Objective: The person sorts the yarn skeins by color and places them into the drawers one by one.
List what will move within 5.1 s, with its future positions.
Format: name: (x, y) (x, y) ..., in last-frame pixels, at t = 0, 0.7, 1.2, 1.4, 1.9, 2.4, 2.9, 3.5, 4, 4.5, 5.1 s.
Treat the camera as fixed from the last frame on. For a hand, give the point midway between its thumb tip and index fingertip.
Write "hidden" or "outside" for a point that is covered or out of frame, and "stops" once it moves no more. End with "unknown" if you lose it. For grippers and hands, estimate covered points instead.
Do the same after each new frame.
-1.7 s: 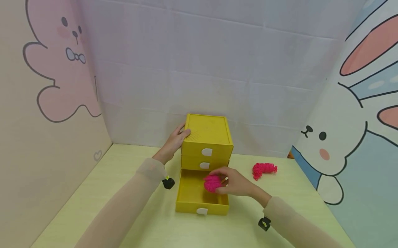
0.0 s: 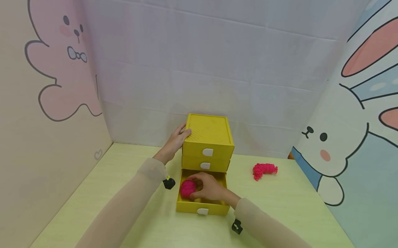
bright pink-red yarn skein: (264, 169) (264, 169) (264, 169) (264, 169) (262, 171) (263, 169) (259, 174) (254, 179) (249, 180) (245, 181) (231, 182)
right hand: (188, 188) (216, 182) (233, 183) (239, 182) (256, 171) (260, 168) (257, 175) (252, 180) (246, 180) (242, 181) (228, 182)

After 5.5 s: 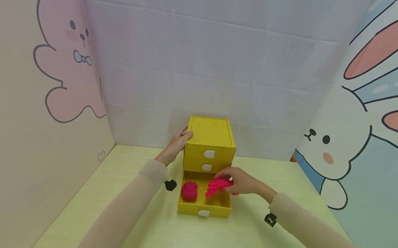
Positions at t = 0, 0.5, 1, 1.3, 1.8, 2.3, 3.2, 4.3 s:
bright pink-red yarn skein: (220, 185) (210, 188) (207, 191) (207, 191) (212, 193) stops
right hand: (218, 185) (209, 188) (205, 191) (206, 191) (220, 186) (233, 197) (226, 222) (206, 215)

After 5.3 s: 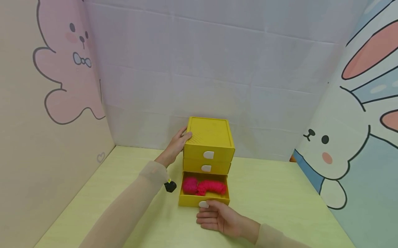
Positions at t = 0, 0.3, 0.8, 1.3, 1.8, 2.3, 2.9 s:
magenta yarn ball: (190, 185) (190, 184) (191, 179) (192, 176) hidden hidden hidden
bright pink-red yarn skein: (211, 187) (212, 185) (212, 180) (212, 177) hidden hidden hidden
yellow drawer with white handle: (205, 192) (205, 191) (205, 186) (205, 183) (205, 180) stops
right hand: (201, 206) (202, 204) (203, 194) (202, 189) (203, 186) (202, 182) (202, 182)

